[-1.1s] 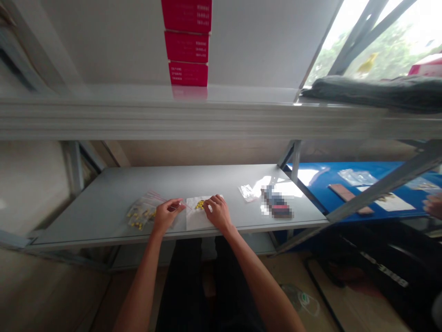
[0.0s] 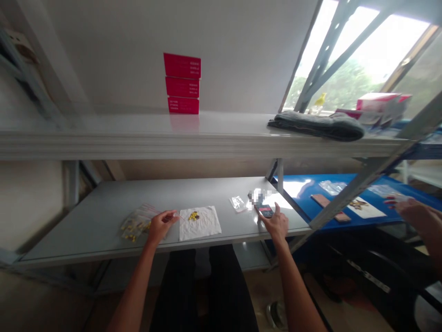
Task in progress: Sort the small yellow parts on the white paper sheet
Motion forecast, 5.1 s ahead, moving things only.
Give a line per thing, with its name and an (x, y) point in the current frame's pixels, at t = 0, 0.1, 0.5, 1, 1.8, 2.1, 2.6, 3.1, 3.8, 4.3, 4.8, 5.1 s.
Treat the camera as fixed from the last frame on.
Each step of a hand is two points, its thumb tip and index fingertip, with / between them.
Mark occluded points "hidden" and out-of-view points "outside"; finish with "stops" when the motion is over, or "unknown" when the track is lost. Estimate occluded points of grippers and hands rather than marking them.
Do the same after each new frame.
black smartphone: (264, 207) (261, 202) (256, 194) stops
small clear zip bag: (173, 223) (173, 224) (174, 222) (176, 223) (178, 224) (184, 226) (186, 223) (184, 223) (177, 220) (183, 226) stops
left hand: (178, 217)/(176, 213) (178, 217)/(176, 212) (178, 216)/(176, 212) (179, 217)/(177, 213) (184, 220)/(183, 214) (189, 219)/(188, 213) (190, 219)/(188, 213) (188, 218)/(186, 213) (179, 213)/(176, 209) (190, 219)/(188, 215) (184, 215)/(183, 210) (184, 215)/(183, 211)
right hand: (262, 214)/(277, 204) (260, 209)/(272, 199) (256, 199)/(265, 192) (197, 214)/(196, 211) (199, 213)/(196, 215) (199, 212)/(195, 213) (193, 217)/(191, 218) (198, 213)/(196, 215) (200, 213)/(196, 212) (195, 215)/(194, 217) (199, 215)/(196, 215) (195, 218)/(193, 218)

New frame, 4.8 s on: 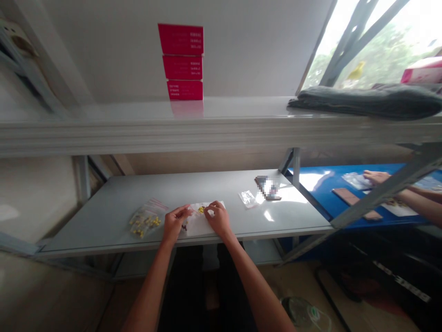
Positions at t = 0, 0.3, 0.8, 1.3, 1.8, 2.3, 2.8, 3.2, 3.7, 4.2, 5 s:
small clear zip bag: (187, 219) (188, 219) (190, 220) (187, 220) (190, 221) (186, 218) (186, 218) (188, 220) (190, 220) (198, 220) (194, 226)
left hand: (191, 210)/(190, 205) (191, 210)/(190, 206) (196, 214)/(196, 209) (190, 209)/(188, 205) (195, 213)/(195, 210) (187, 208)/(187, 207) (186, 207)/(187, 207) (192, 211)/(190, 209) (195, 213)/(195, 211) (186, 207)/(192, 209) (194, 214)/(195, 217)
right hand: (206, 210)/(204, 210) (203, 214)/(200, 213) (201, 214)/(198, 214) (202, 216)/(198, 212) (204, 210)/(203, 212) (205, 211)/(200, 210) (199, 218)/(195, 214) (203, 212)/(199, 214) (201, 213)/(196, 212) (200, 213)/(203, 219) (197, 215)/(197, 219)

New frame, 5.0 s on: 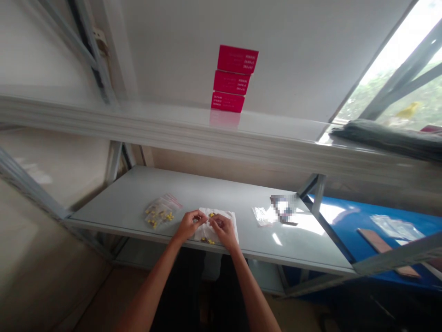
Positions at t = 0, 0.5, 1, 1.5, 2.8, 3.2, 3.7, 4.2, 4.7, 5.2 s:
small clear zip bag: (207, 231) (208, 229) (207, 231) (209, 231) (164, 207) (167, 210) (166, 205) stops
small clear zip bag: (261, 216) (261, 216) (261, 216) (261, 216) (261, 216) (261, 216) (256, 216) (211, 212) (205, 220) (208, 221)
left hand: (208, 218)/(207, 222) (207, 217)/(206, 219) (208, 218)/(207, 219) (209, 219)/(208, 219) (170, 194)/(171, 198) (176, 213)/(174, 205) (188, 206)/(189, 202) (207, 209)/(207, 207) (206, 214)/(205, 214) (213, 214)/(212, 213)
right hand: (210, 219)/(209, 224) (213, 217)/(212, 223) (213, 218)/(211, 224) (214, 219)/(211, 223) (217, 214)/(212, 225) (235, 215)/(226, 220) (259, 219)/(265, 211) (219, 210)/(216, 209) (216, 218)/(214, 219) (215, 220)/(212, 220)

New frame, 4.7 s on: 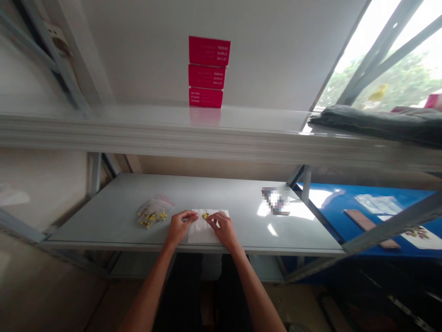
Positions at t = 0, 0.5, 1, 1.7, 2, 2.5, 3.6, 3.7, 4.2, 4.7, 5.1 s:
right hand: (208, 219)/(206, 220) (207, 221)/(204, 221) (210, 221)/(206, 219) (209, 224)/(204, 221) (211, 218)/(208, 219) (212, 218)/(205, 214) (217, 219)/(213, 219) (218, 217)/(213, 218) (208, 215)/(206, 216) (205, 216)/(204, 218) (209, 214)/(205, 213)

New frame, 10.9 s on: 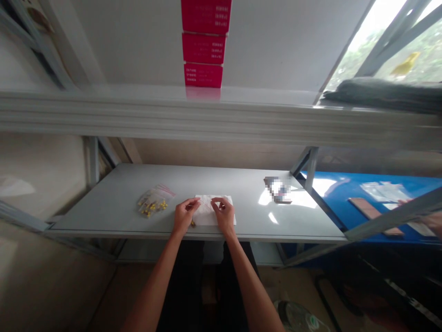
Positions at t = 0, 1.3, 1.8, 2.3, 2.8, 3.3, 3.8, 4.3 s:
small clear zip bag: (198, 212) (202, 211) (203, 214) (205, 213) (204, 214) (204, 212) (205, 213) (159, 197)
left hand: (200, 202)/(200, 199) (200, 203)/(200, 204) (202, 205)/(201, 207) (203, 206)/(204, 208) (204, 206)/(203, 209) (202, 205)/(202, 210) (203, 205)/(207, 203) (162, 188)/(164, 190)
right hand: (214, 203)/(211, 202) (210, 201)/(209, 207) (207, 205)/(205, 211) (207, 205)/(207, 212) (207, 205)/(205, 213) (209, 204)/(208, 213) (210, 203)/(210, 215) (211, 202)/(207, 211)

